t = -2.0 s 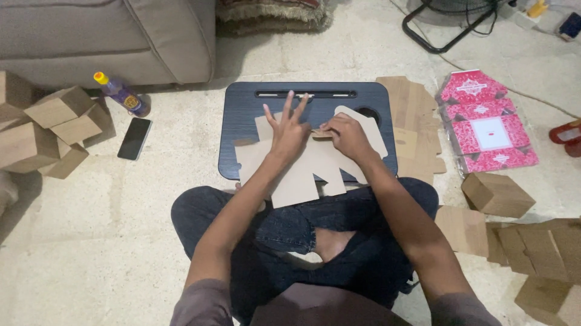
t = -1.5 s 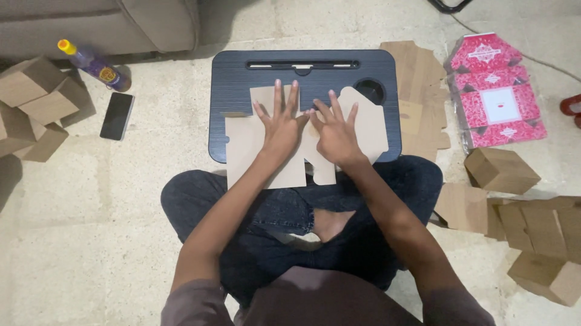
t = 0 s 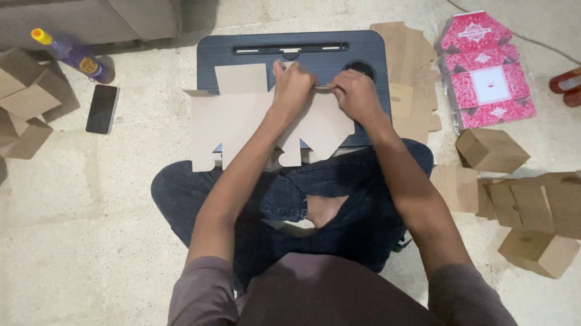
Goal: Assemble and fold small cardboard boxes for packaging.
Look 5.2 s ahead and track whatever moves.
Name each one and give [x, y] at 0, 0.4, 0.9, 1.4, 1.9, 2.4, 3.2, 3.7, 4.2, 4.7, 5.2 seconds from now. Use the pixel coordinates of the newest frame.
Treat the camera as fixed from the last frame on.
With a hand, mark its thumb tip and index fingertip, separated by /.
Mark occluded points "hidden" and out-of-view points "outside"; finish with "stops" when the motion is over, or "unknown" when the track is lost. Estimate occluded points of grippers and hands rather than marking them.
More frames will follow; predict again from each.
brown die-cut cardboard box blank: [268, 122] [270, 122] [270, 121] [279, 108] [343, 117] [335, 146] [316, 128] [321, 101] [322, 100] [317, 105] [303, 117]
left hand: [312, 89]/[311, 88] [310, 113]/[318, 103] [301, 114]/[309, 100] [298, 192]/[301, 184] [282, 161]/[273, 153] [270, 113]/[269, 107] [250, 107]/[251, 102] [252, 87]/[253, 84] [257, 106]/[258, 94] [261, 117]/[253, 95] [253, 101]/[246, 78]
right hand: [333, 88]/[331, 91] [333, 122]/[319, 96] [351, 117]/[348, 81] [350, 119]/[354, 129] [321, 184]/[324, 175] [269, 175]/[268, 165] [275, 97]/[274, 89] [275, 83]/[275, 78] [275, 115]/[257, 92] [289, 107]/[279, 88] [292, 106]/[298, 79]

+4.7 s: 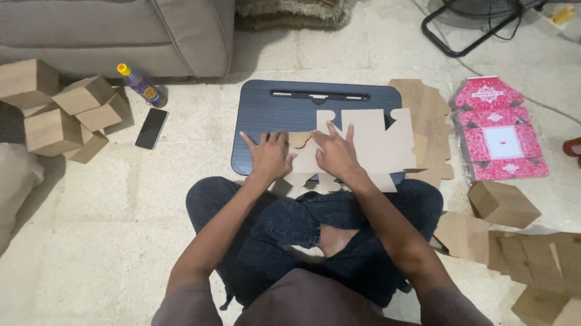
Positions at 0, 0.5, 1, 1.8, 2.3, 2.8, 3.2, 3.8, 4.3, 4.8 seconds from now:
brown die-cut cardboard box blank: [345, 152] [330, 162] [330, 163] [333, 162] [325, 162] [316, 156] [316, 157] [306, 162] [311, 160] [304, 156]
left hand: [291, 157]/[286, 137] [285, 142]/[282, 121] [321, 144]/[316, 109] [312, 164]/[327, 146] [300, 153]/[306, 147] [330, 136]/[332, 111] [323, 139]/[334, 107] [327, 146]/[329, 139] [328, 174]/[331, 144] [323, 145]/[316, 141]
right hand: [319, 152]/[311, 134] [321, 150]/[330, 127] [323, 151]/[334, 126] [336, 157]/[325, 148] [343, 149]/[338, 132] [350, 154]/[346, 107] [347, 153]/[346, 116] [348, 154]/[336, 136] [340, 169]/[336, 135] [358, 140]/[390, 106]

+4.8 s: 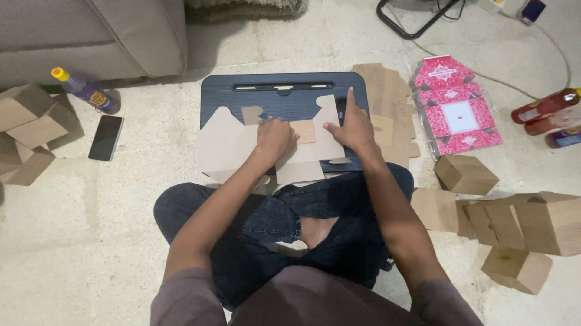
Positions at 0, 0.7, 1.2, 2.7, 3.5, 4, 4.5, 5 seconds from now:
brown die-cut cardboard box blank: [274, 149] [270, 158] [265, 151] [268, 150] [290, 131] [282, 131] [265, 129] [301, 155]
left hand: [292, 136]/[285, 133] [314, 133]/[315, 128] [310, 131]/[313, 133] [294, 129]/[297, 106] [328, 145]/[316, 134] [271, 161]/[264, 142] [280, 182]/[284, 175] [261, 167]/[259, 163]
right hand: [326, 127]/[353, 91] [328, 131]/[332, 132] [330, 129]/[326, 125] [331, 144]/[335, 145] [311, 182]/[313, 173] [288, 172]/[286, 168] [307, 183]/[308, 172] [305, 152]/[310, 155]

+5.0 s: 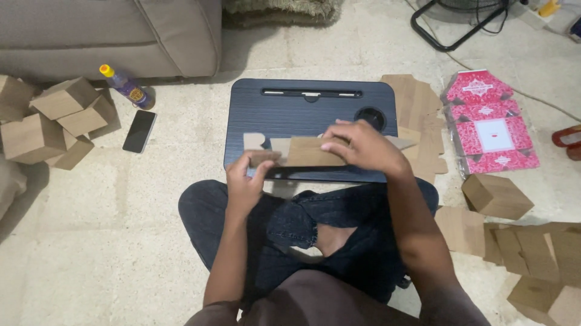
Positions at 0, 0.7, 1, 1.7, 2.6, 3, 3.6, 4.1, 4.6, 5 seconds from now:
brown die-cut cardboard box blank: [316, 151] [308, 156] [308, 159] [321, 160] [325, 162] [324, 162] [328, 160] [328, 154] [324, 164] [330, 155]
left hand: [276, 159]/[274, 156] [284, 147]/[281, 137] [288, 150]/[288, 139] [309, 139]/[313, 142] [311, 145]/[316, 145] [313, 144]/[318, 141] [303, 149]/[314, 149] [293, 142]/[301, 146] [298, 149]/[304, 153] [307, 152]/[314, 154]
right hand: [320, 148]/[324, 151] [307, 144]/[302, 150] [307, 144]/[304, 152] [330, 145]/[327, 154] [337, 141]/[333, 131] [334, 142]/[332, 135] [341, 136]/[340, 123] [350, 149]/[363, 139] [343, 149]/[346, 146] [327, 145]/[329, 139]

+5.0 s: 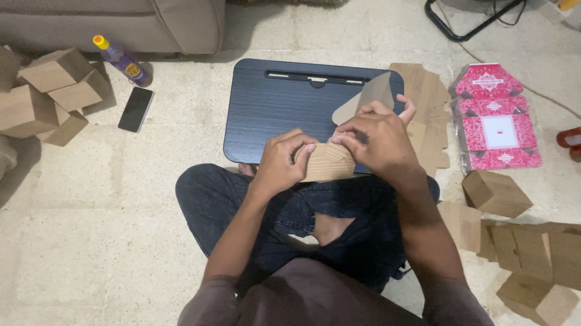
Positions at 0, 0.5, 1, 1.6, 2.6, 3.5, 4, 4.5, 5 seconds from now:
brown die-cut cardboard box blank: [338, 149] [314, 109] [339, 115] [334, 146] [317, 154] [325, 158] stops
left hand: [314, 145]/[321, 147] [321, 144]/[321, 141] [331, 171]/[333, 167] [309, 147]/[297, 147] [308, 143]/[304, 148] [324, 151]/[324, 155] [322, 149]/[322, 156] stops
right hand: [336, 138]/[338, 132] [343, 153]/[348, 129] [322, 161]/[348, 146] [368, 174]/[378, 122] [349, 135]/[352, 129] [353, 135]/[349, 134] [350, 135]/[347, 133] stops

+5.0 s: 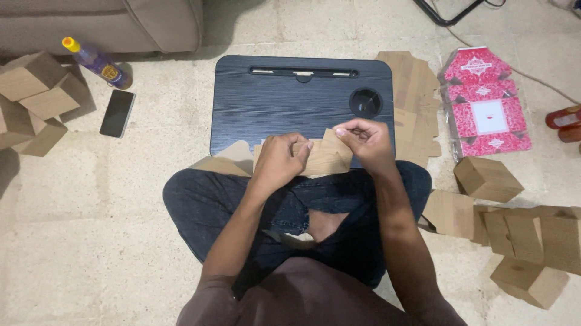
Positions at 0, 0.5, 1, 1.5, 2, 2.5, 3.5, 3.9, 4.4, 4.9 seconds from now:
brown die-cut cardboard box blank: [313, 157] [312, 160] [309, 159] [305, 147] [302, 154] [305, 151] [312, 144] [323, 111] [299, 142] [307, 148]
left hand: [308, 146]/[310, 150] [307, 146]/[314, 147] [305, 143]/[312, 146] [276, 147]/[253, 119] [286, 146]/[275, 139] [304, 143]/[300, 136] [315, 156]/[318, 149] [301, 151]/[301, 158] [261, 136]/[269, 136] [262, 117]/[275, 112]
right hand: [335, 130]/[334, 125] [324, 139]/[325, 136] [319, 150]/[319, 146] [328, 141]/[329, 145] [326, 144]/[323, 131] [323, 146]/[326, 134] [326, 143]/[338, 149] [403, 160]/[406, 114] [356, 170]/[372, 144] [345, 149]/[344, 153]

